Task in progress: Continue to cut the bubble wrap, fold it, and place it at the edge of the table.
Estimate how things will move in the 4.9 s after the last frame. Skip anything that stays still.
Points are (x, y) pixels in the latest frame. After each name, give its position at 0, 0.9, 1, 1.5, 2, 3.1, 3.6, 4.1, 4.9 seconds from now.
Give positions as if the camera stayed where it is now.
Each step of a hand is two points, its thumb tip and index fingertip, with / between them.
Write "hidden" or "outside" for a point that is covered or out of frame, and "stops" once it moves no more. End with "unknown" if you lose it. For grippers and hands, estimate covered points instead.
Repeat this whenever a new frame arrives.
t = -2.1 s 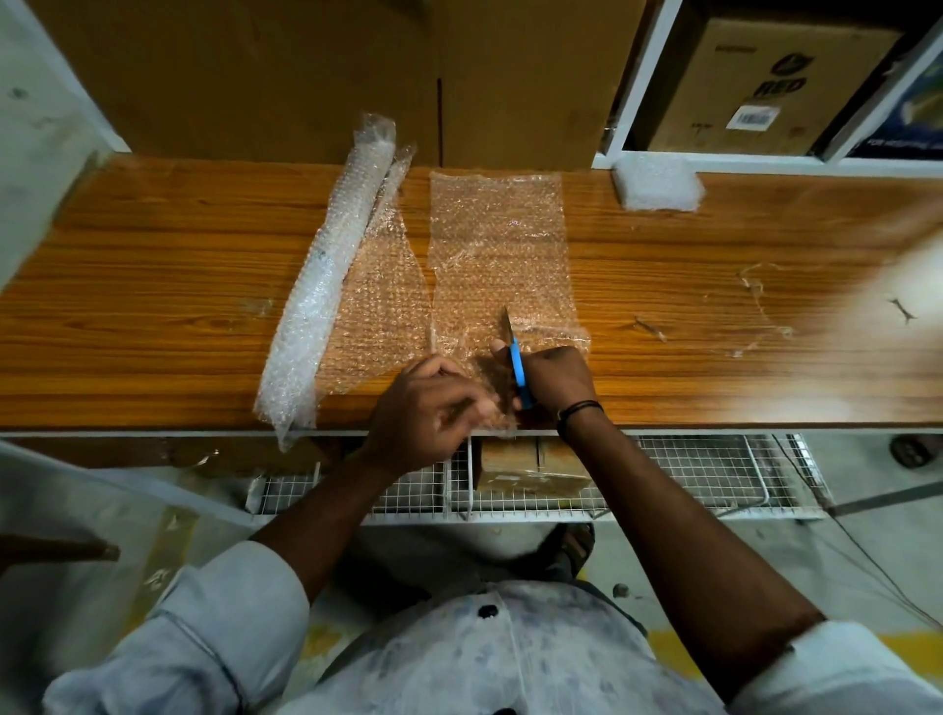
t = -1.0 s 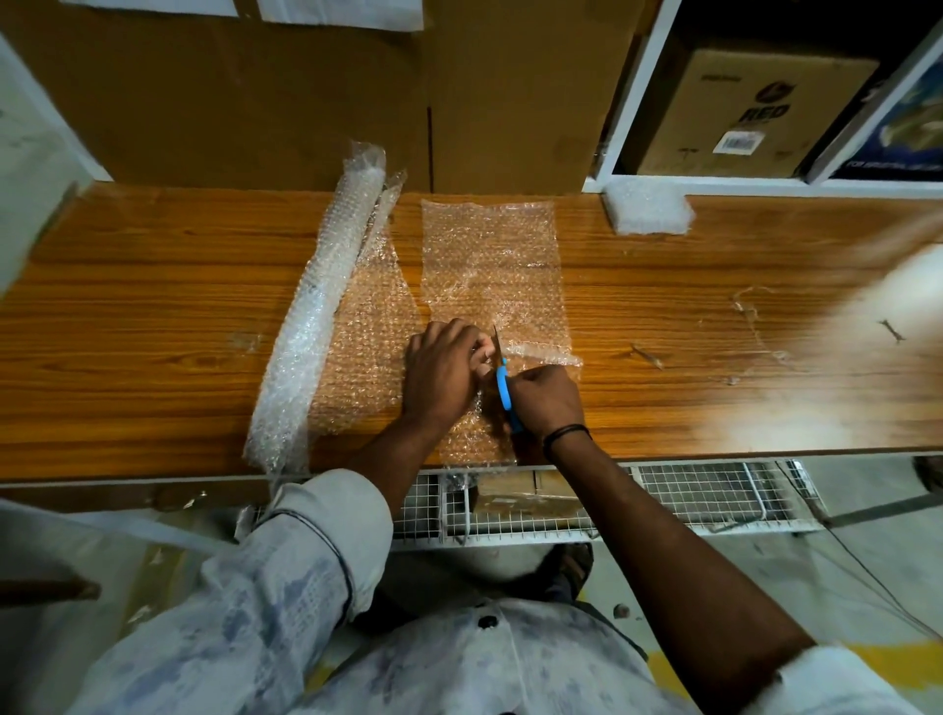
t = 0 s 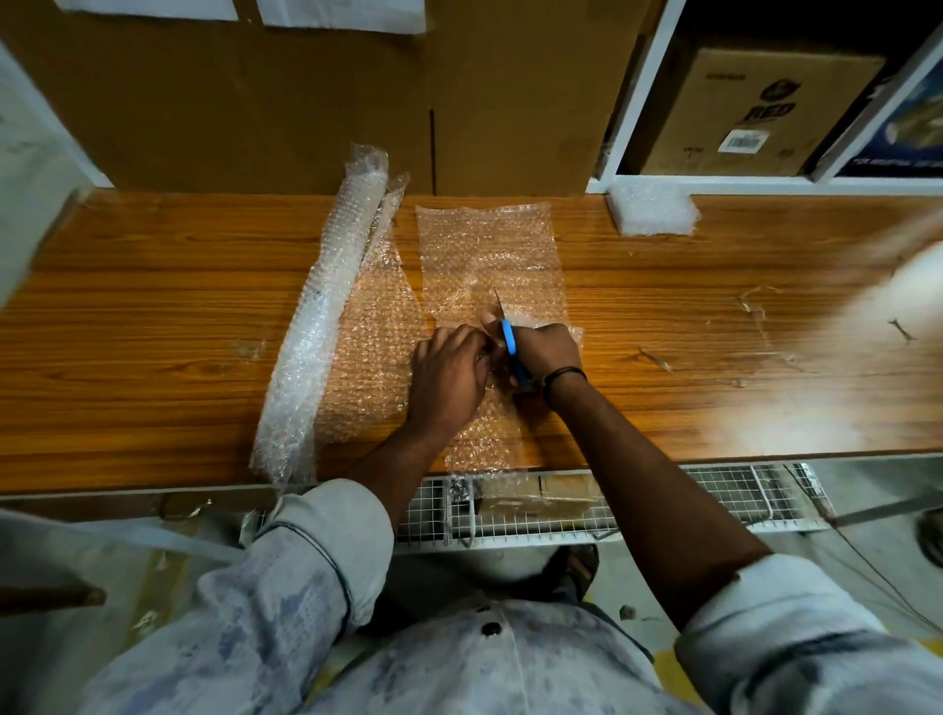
blue-handled scissors: (507, 330) (550, 269) (561, 264) (580, 214) (522, 180) (503, 176) (492, 165) (572, 203) (643, 256)
bubble wrap strip: (530, 288) (530, 288) (530, 288) (530, 288) (530, 288) (530, 288) (530, 288) (530, 288) (566, 209)
bubble wrap strip: (463, 333) (483, 340) (483, 340) (472, 325) (465, 319) (468, 315) (466, 308) (463, 322) (488, 305)
left hand: (481, 357)/(481, 345) (478, 313)/(480, 312) (477, 290)/(481, 281) (483, 265)/(478, 263) (482, 274)/(484, 262) (492, 264)/(490, 265) (496, 266)/(496, 269) (477, 263)/(477, 257) (563, 328)/(554, 320)
right hand: (499, 326)/(511, 353) (506, 297)/(534, 316) (502, 299)/(531, 319) (508, 306)/(524, 323) (489, 259)/(502, 303) (484, 234)/(509, 255) (482, 219)/(504, 234) (556, 275)/(570, 276) (635, 319)/(644, 306)

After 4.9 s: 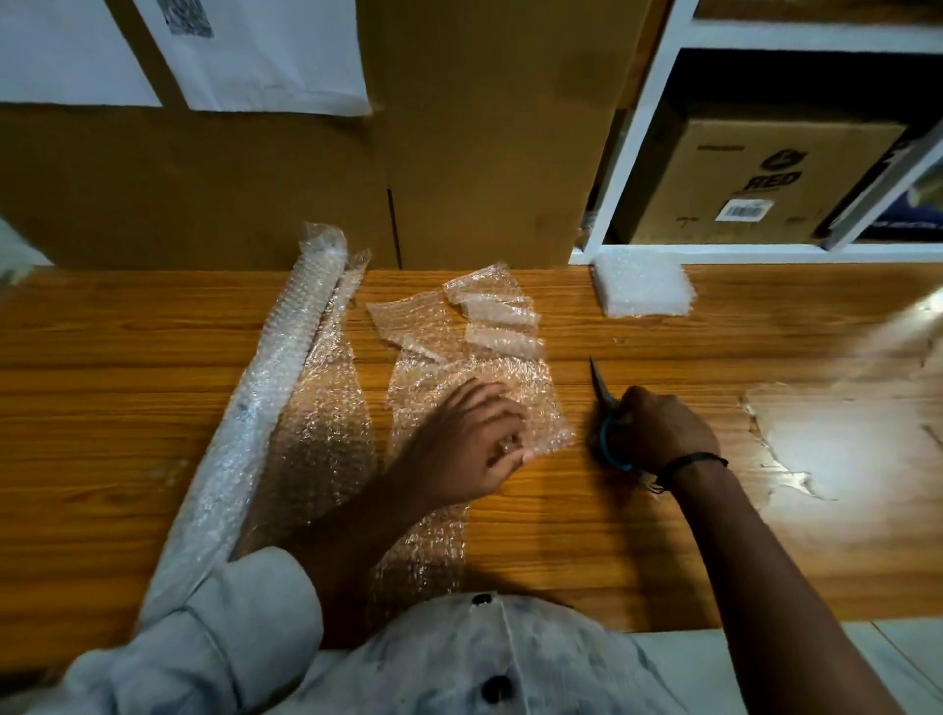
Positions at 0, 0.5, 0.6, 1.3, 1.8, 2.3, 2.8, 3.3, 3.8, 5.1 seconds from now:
bubble wrap strip: (510, 358) (511, 364) (515, 363) (514, 368) (517, 365) (515, 360) (519, 377) (511, 370) (512, 364) (521, 364)
left hand: (529, 452)/(520, 438) (503, 424)/(502, 434) (496, 416)/(497, 425) (509, 448)/(487, 378) (509, 445)/(504, 407) (499, 438)/(511, 428) (505, 438)/(483, 386) (483, 424)/(469, 375) (512, 443)/(505, 399) (508, 387)/(481, 335)
right hand: (617, 433)/(629, 415) (540, 472)/(536, 432) (538, 458)/(542, 445) (546, 418)/(568, 368) (516, 458)/(529, 417) (546, 464)/(535, 421) (546, 406)/(550, 384) (538, 395)/(536, 355) (520, 432)/(521, 391) (545, 351)/(555, 337)

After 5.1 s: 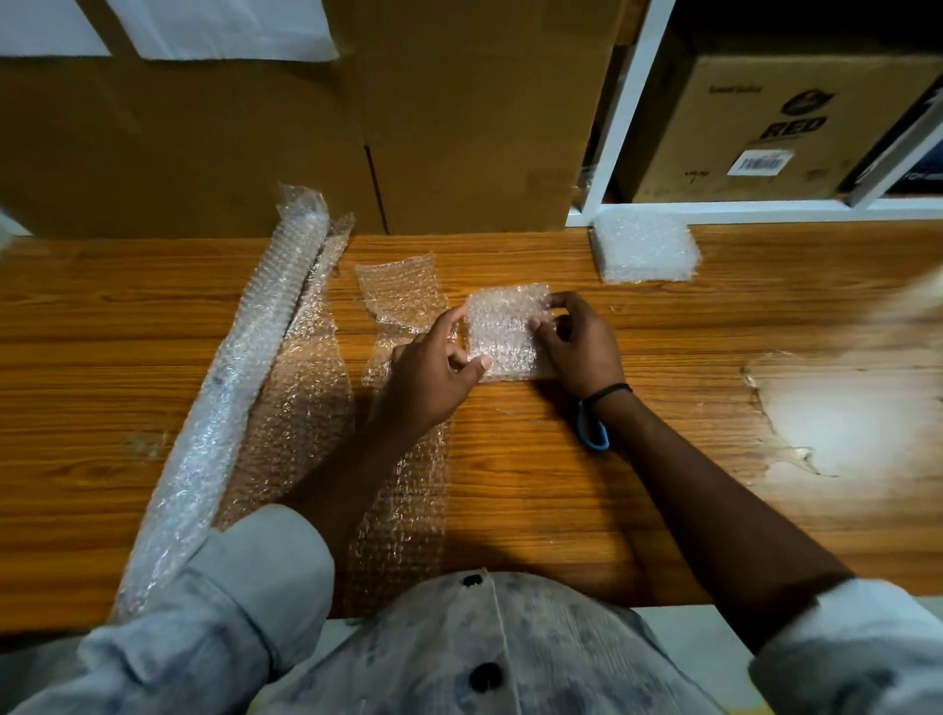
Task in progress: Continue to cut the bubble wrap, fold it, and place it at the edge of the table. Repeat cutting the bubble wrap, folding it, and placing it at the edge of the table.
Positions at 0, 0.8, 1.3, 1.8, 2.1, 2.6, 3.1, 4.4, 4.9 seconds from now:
bubble wrap strip: (510, 333) (503, 329) (512, 337) (556, 271) (614, 267) (651, 226) (641, 238) (627, 247) (636, 238)
left hand: (491, 358)/(465, 303) (487, 369)/(483, 343) (481, 367)/(483, 343) (536, 286)/(489, 256) (583, 262)/(544, 219) (630, 204)/(609, 158) (647, 210)/(645, 184) (624, 255)/(606, 227) (630, 247)/(612, 211)
right hand: (533, 319)/(544, 304) (505, 356)/(511, 318) (526, 299)/(528, 298) (593, 258)/(596, 263) (661, 254)/(673, 254) (699, 207)/(716, 196) (661, 215)/(654, 191) (639, 251)/(652, 221) (648, 253)/(671, 213)

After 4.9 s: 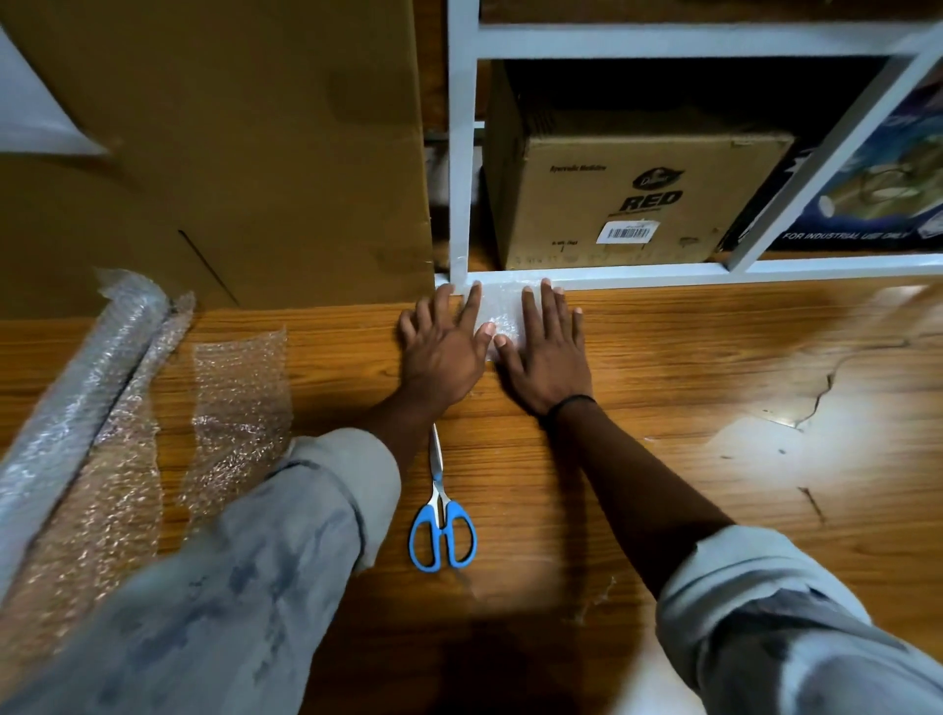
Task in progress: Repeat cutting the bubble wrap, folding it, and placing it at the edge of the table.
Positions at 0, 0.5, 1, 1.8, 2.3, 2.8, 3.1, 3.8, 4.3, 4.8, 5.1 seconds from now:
bubble wrap strip: (239, 435) (239, 435) (258, 492) (265, 530) (261, 544) (257, 533) (256, 503) (253, 502) (256, 499) (254, 497) (247, 491)
left hand: (487, 326)/(471, 286) (425, 419)/(399, 395) (286, 524)/(275, 499) outside/(142, 668) outside/(128, 686) outside/(136, 684) outside/(145, 713) outside/(92, 694) outside/(163, 669) outside/(159, 675) (136, 675)/(152, 622)
right hand: (503, 334)/(531, 289) (451, 412)/(465, 362) (329, 501)/(342, 445) outside/(183, 701) outside outside (194, 661)/(214, 651) (179, 657)/(199, 598) outside/(201, 610) (215, 692)/(219, 640) outside/(170, 633)

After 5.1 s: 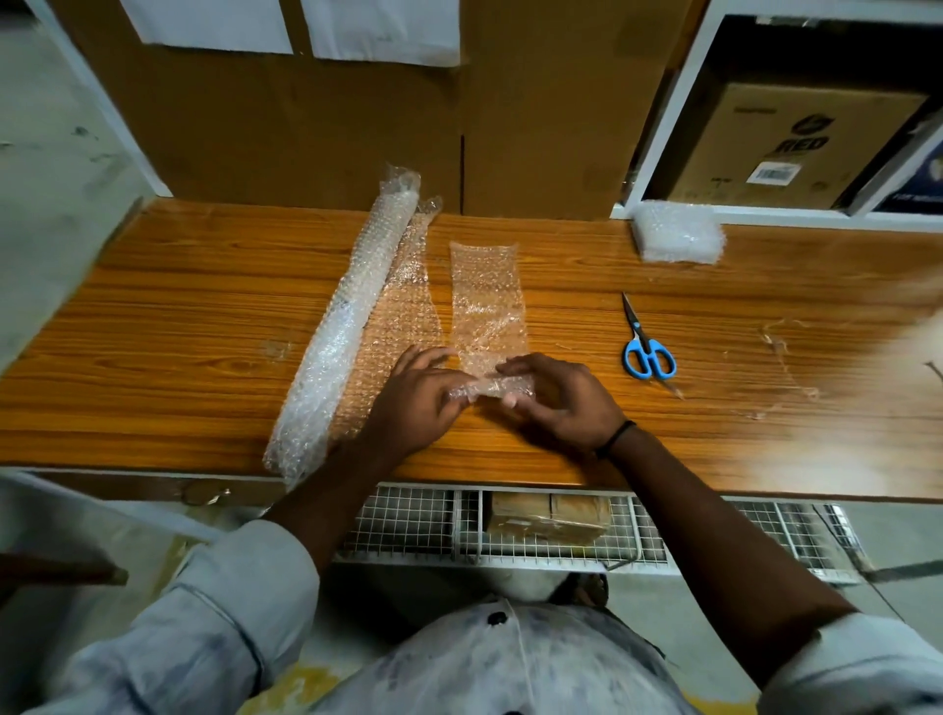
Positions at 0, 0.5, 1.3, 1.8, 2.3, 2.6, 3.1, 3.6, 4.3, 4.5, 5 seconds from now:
bubble wrap strip: (489, 327) (497, 304) (494, 296) (487, 295) (494, 279) (500, 282) (495, 282) (498, 275) (495, 289) (499, 274) (569, 249)
left hand: (472, 393)/(474, 368) (482, 348)/(450, 292) (479, 334)/(469, 308) (484, 365)/(483, 312) (474, 296)/(482, 298) (478, 282)/(468, 270) (476, 299)/(458, 252) (474, 300)/(473, 281) (458, 291)/(478, 276) (473, 284)/(474, 266) (551, 260)/(549, 228)
right hand: (504, 396)/(502, 364) (514, 329)/(520, 314) (499, 337)/(487, 308) (496, 335)/(493, 292) (507, 329)/(502, 296) (512, 289)/(528, 303) (515, 277)/(523, 241) (488, 308)/(497, 276) (514, 288)/(519, 284) (511, 274)/(517, 277) (595, 246)/(616, 220)

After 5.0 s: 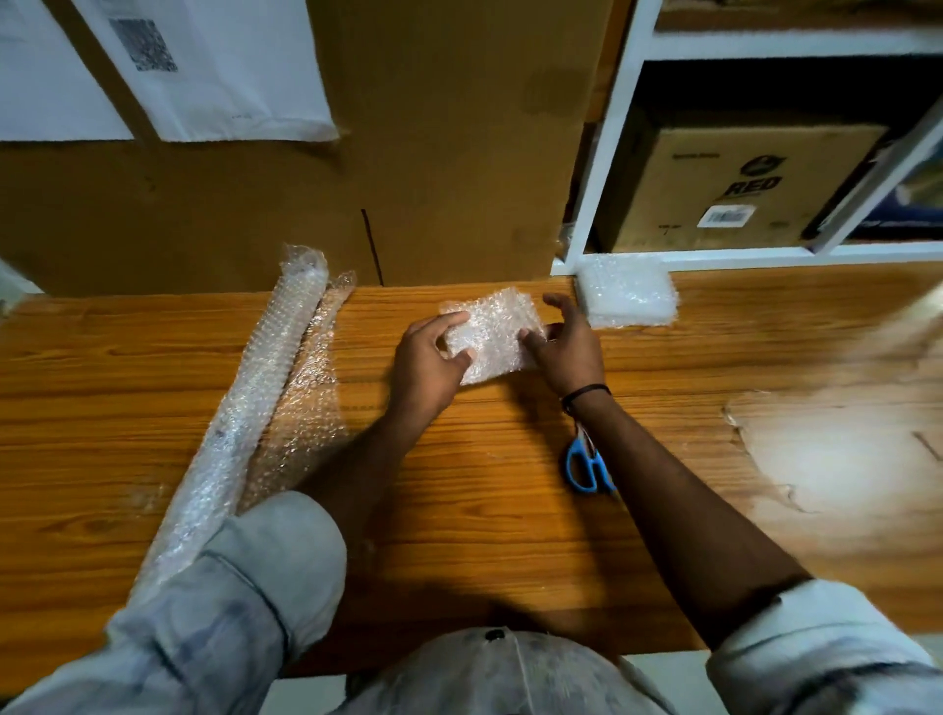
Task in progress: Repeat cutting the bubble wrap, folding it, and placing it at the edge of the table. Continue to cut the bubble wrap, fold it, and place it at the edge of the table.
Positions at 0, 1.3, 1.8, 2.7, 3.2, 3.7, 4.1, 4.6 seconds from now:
bubble wrap strip: (494, 336) (632, 282) (622, 286) (628, 284) (625, 285) (624, 283) (649, 278) (651, 289)
left hand: (472, 353)/(467, 315) (621, 274)/(608, 252) (610, 296)/(597, 265) (610, 295)/(596, 266) (610, 299)/(599, 268) (610, 298)/(598, 267) (597, 282)/(582, 261) (512, 360)/(499, 351)
right hand: (523, 331)/(546, 296) (631, 275)/(628, 249) (622, 290)/(627, 264) (626, 292)/(641, 266) (615, 296)/(617, 268) (618, 294)/(627, 267) (631, 298)/(650, 260) (540, 367)/(550, 322)

